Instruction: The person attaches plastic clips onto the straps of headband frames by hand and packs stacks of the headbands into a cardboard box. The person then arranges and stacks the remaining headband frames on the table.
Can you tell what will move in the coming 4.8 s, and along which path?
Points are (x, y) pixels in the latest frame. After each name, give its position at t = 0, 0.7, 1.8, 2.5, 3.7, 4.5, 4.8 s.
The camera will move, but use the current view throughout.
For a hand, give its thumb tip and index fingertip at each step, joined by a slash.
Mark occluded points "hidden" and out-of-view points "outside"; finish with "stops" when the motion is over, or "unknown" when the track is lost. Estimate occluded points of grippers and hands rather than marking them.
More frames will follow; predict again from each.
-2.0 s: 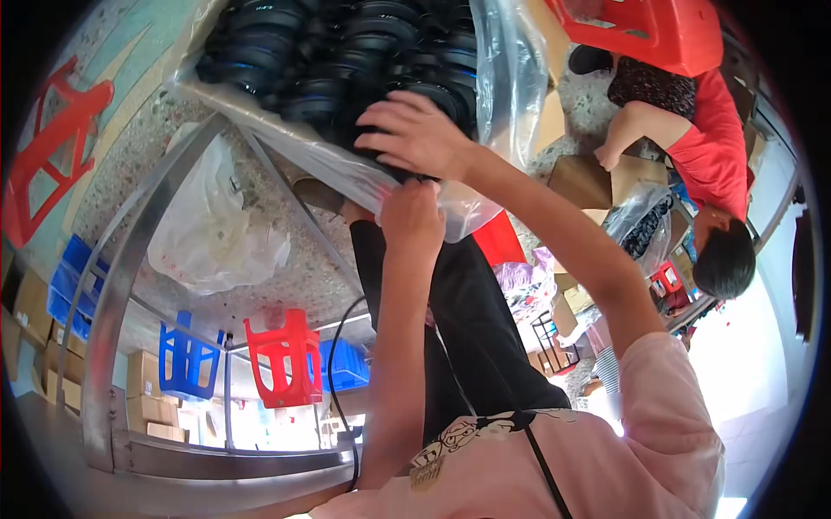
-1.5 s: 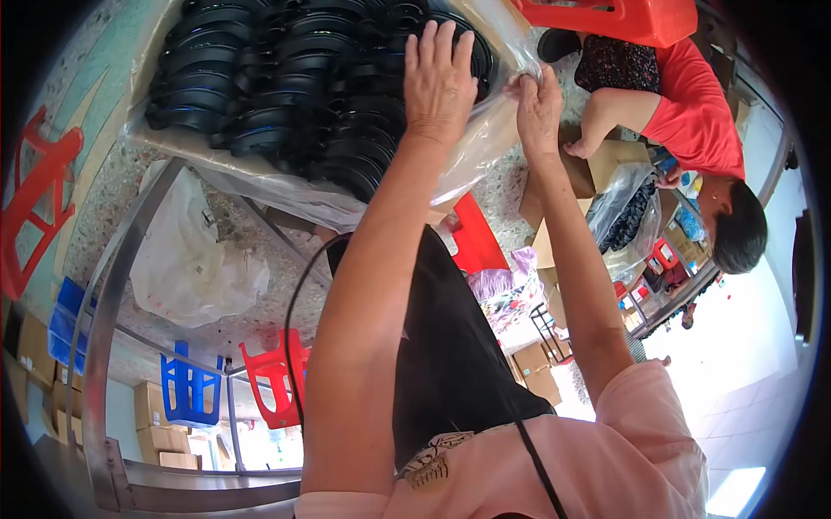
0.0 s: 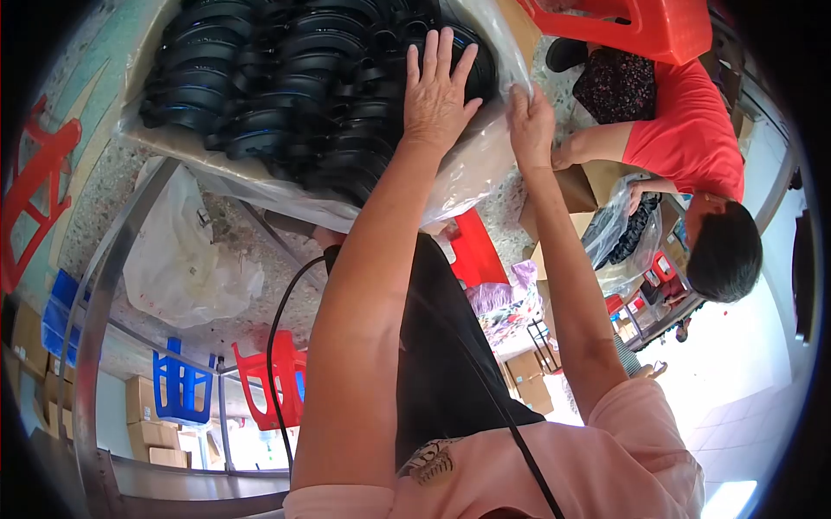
clear plastic box liner: (493, 136) (474, 167) (474, 167) (474, 167) (476, 151) (464, 200) (472, 157)
left hand: (478, 97)/(477, 45) (291, 67)/(255, 39) (210, 57)/(172, 45) (251, 74)/(218, 57) (380, 201)/(379, 197) (338, 205)/(322, 199) (369, 228)/(358, 210)
right hand: (512, 90)/(517, 88) outside (203, 26)/outside (280, 120)/(267, 74) (313, 154)/(293, 120) (372, 262)/(359, 243) (378, 323)/(368, 308)

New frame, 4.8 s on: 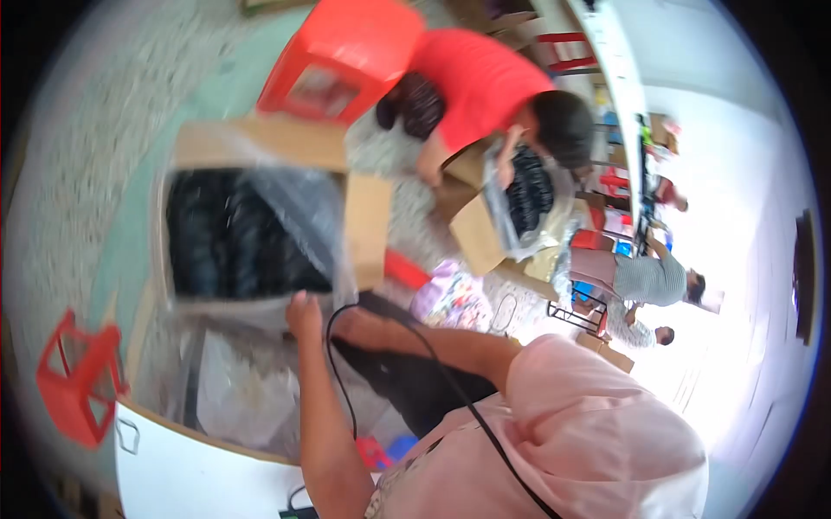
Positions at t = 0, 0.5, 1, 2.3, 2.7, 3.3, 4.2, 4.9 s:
left hand: (314, 294)/(307, 290) (363, 444)/(349, 412) outside (488, 471)/(480, 465) outside outside outside outside
right hand: (346, 338)/(336, 333) (393, 374)/(378, 357) (383, 275)/(378, 277) outside outside outside outside outside

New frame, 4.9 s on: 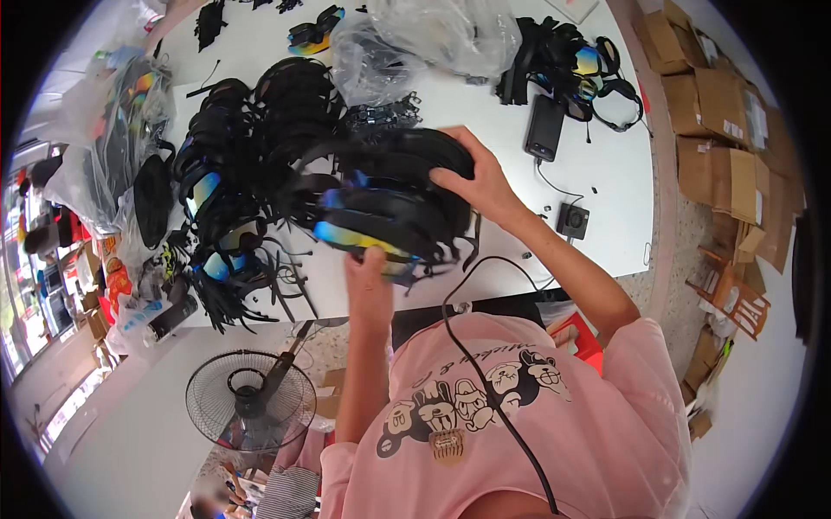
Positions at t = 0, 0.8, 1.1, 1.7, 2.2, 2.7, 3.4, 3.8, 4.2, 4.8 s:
stack of black headband frames: (390, 197) (470, 158) (473, 157) stops
stack of black headband frames: (296, 106) (296, 106) (296, 106) (296, 106) (296, 106) (296, 106) (296, 106) (294, 110) (297, 113) (245, 114)
left hand: (378, 246)/(376, 229) (483, 204)/(477, 205) (426, 168)/(424, 157) (449, 143)/(434, 141) (395, 142)/(397, 135) (374, 165)/(367, 161) (307, 165)/(316, 163) (294, 134)/(315, 140) (282, 122)/(303, 126) (249, 131)/(265, 123)
right hand: (428, 177)/(431, 138) (480, 128)/(481, 105) (456, 241)/(445, 224) (456, 210)/(447, 201) (462, 205)/(453, 196) (463, 224)/(455, 214) (356, 163)/(343, 147) (272, 91)/(267, 63) (270, 100)/(280, 78) (218, 87)/(209, 48)

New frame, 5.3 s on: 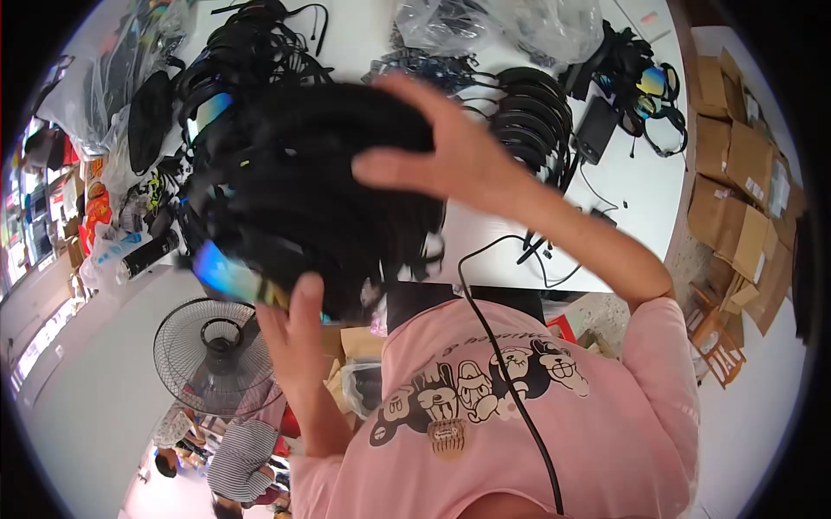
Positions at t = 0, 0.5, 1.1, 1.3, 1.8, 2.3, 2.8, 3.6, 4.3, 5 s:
stack of black headband frames: (318, 195) (463, 235) (483, 203) stops
left hand: (305, 267)/(294, 254) (463, 256)/(463, 255) (495, 238)/(495, 242) (484, 285)/(480, 280) (452, 316)/(443, 312) (445, 296)/(464, 284) (394, 283)/(410, 279) (434, 271)/(453, 268) (442, 283)/(456, 273) (440, 284)/(463, 280)
right hand: (358, 176)/(365, 95) (490, 214)/(490, 185) (560, 236)/(550, 221) (553, 295)/(552, 286) (493, 344)/(487, 351) (469, 283)/(466, 283) (466, 250)/(467, 248) (451, 240)/(451, 238) (446, 235)/(445, 232) (521, 302)/(522, 299)

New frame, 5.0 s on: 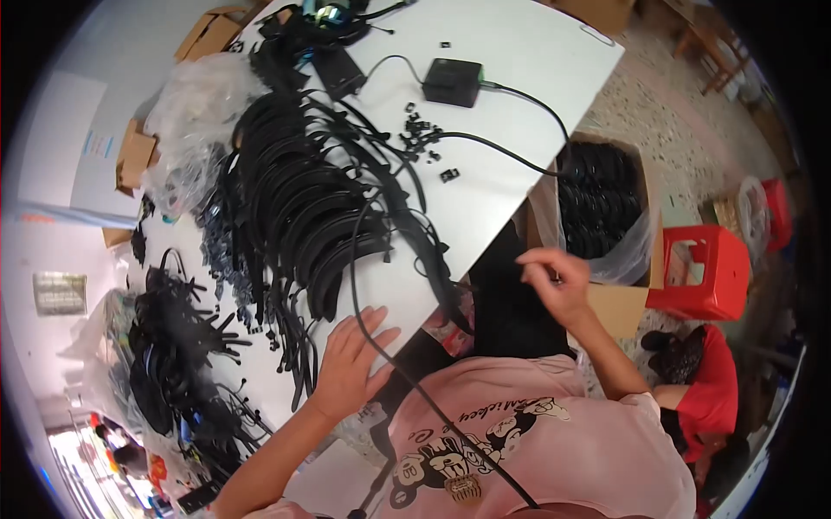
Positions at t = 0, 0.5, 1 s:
left hand: (388, 365)/(395, 330) (385, 320)/(397, 300) (339, 318)/(308, 292)
right hand: (527, 264)/(518, 258) (453, 126)/(420, 100) (424, 186)/(400, 138)

